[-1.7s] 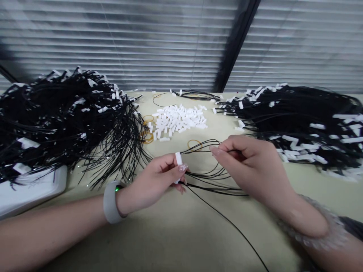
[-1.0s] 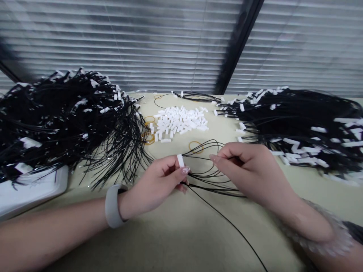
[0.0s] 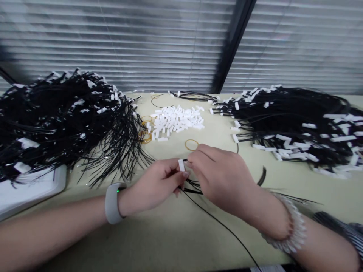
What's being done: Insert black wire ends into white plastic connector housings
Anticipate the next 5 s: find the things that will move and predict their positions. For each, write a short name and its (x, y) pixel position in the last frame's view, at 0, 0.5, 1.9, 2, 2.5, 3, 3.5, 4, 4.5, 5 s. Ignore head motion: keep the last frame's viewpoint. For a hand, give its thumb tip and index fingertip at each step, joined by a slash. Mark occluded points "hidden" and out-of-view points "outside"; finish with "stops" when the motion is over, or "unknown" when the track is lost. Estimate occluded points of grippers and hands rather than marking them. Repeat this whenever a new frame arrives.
white plastic connector housing: (181, 165) (180, 167) (175, 154) (177, 159) (177, 160) (179, 165) (175, 158) (164, 148) (169, 151) (176, 160)
looped bundle of black wires: (194, 184) (195, 187) (207, 166) (208, 174) (206, 177) (205, 188) (202, 179) (193, 155) (199, 159) (202, 169)
left hand: (188, 173)/(186, 183) (191, 174)/(184, 188) (183, 161)/(182, 168) (186, 166)/(184, 174) (185, 168)/(184, 175) (188, 173)/(184, 183) (185, 164)/(183, 172) (174, 152)/(172, 159) (178, 157)/(178, 165) (186, 168)/(182, 177)
right hand: (199, 163)/(198, 171) (198, 163)/(195, 169) (212, 151)/(208, 149) (209, 155)/(207, 161) (206, 155)/(206, 163) (200, 161)/(201, 167) (205, 155)/(206, 157) (208, 158)/(211, 164) (235, 127)/(229, 118) (203, 151)/(212, 164)

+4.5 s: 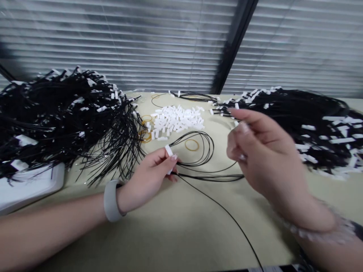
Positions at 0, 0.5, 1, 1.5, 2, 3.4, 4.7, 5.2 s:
white plastic connector housing: (169, 150) (176, 159) (177, 161) (177, 162) (180, 167) (183, 171) (184, 171) (167, 149)
looped bundle of black wires: (200, 159) (203, 168) (203, 170) (203, 170) (199, 180) (195, 185) (199, 186) (206, 155)
left hand: (179, 156)/(178, 164) (186, 168)/(182, 176) (186, 170)/(183, 179) (186, 169)/(180, 180) (187, 173)/(181, 186) (184, 176)/(180, 187) (187, 176)/(185, 187) (176, 156)/(178, 162)
right hand: (236, 126)/(230, 117) (203, 150)/(212, 164) (202, 150)/(215, 165) (201, 150)/(219, 168) (196, 162)/(195, 168) (201, 169)/(199, 178) (196, 164)/(201, 176) (223, 136)/(226, 148)

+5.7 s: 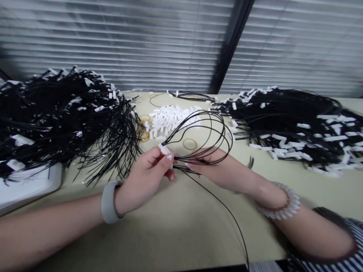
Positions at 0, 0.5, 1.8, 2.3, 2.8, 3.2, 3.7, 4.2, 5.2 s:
white plastic connector housing: (163, 149) (161, 145) (173, 152) (174, 154) (160, 142) (161, 143) (164, 146) stops
looped bundle of black wires: (204, 145) (198, 147) (193, 169) (192, 173) (196, 146) (198, 146) (201, 149) (197, 145) (197, 145)
left hand: (174, 155)/(176, 160) (172, 150)/(172, 158) (179, 158)/(183, 169) (180, 160)/(180, 173) (169, 148)/(172, 157) (169, 149)/(174, 157) (171, 152)/(176, 159) (171, 154)/(175, 161) (172, 153)/(175, 164)
right hand: (185, 166)/(172, 162) (224, 137)/(222, 139) (194, 158)/(189, 165) (191, 161)/(185, 167) (196, 176)/(203, 183) (194, 171)/(195, 180) (196, 173)/(201, 189) (185, 167)/(192, 182) (185, 167)/(188, 181)

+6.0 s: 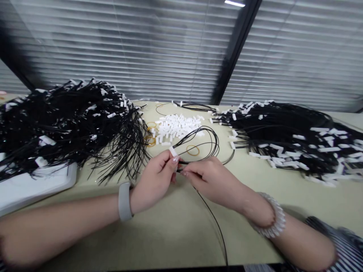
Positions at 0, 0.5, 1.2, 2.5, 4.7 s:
white plastic connector housing: (173, 152) (172, 152) (170, 148) (181, 159) (168, 146)
looped bundle of black wires: (201, 153) (201, 152) (203, 154) (196, 177) (201, 156)
left hand: (179, 157)/(179, 170) (178, 156)/(179, 168) (175, 153)/(178, 161) (184, 166)/(183, 178) (174, 150)/(176, 159)
right hand: (189, 172)/(193, 186) (194, 170)/(198, 178) (294, 116)/(310, 86) (198, 164)/(198, 164) (206, 166)/(209, 172)

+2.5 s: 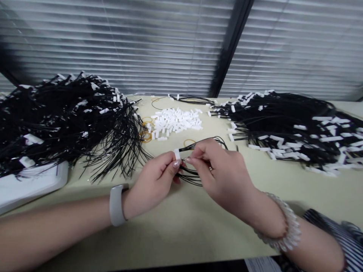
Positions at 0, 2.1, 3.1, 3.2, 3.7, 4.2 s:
white plastic connector housing: (177, 154) (163, 141) (166, 142) (167, 143) stops
looped bundle of black wires: (193, 172) (198, 150) (193, 158) (195, 159) (196, 162) (196, 163)
left hand: (180, 161)/(180, 174) (169, 145)/(172, 154) (172, 147)/(175, 158) (173, 148)/(176, 158) stops
right hand: (195, 158)/(194, 159) (203, 160)/(207, 167) (202, 153)/(198, 157) (204, 151)/(200, 155) stops

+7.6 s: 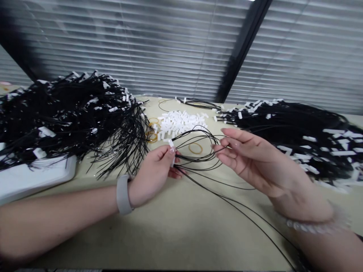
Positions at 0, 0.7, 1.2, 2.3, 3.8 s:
white plastic connector housing: (171, 144) (171, 143) (173, 144) (170, 142) (178, 151)
looped bundle of black wires: (201, 156) (202, 154) (202, 156) (199, 150) (197, 175)
left hand: (177, 148)/(178, 159) (177, 147)/(179, 157) (179, 149)/(180, 159) (176, 146)/(178, 157) (184, 157)/(182, 171)
right hand: (229, 142)/(225, 132) (205, 178)/(213, 187) (198, 172)/(210, 192) (242, 155)/(242, 158) (198, 159)/(198, 169)

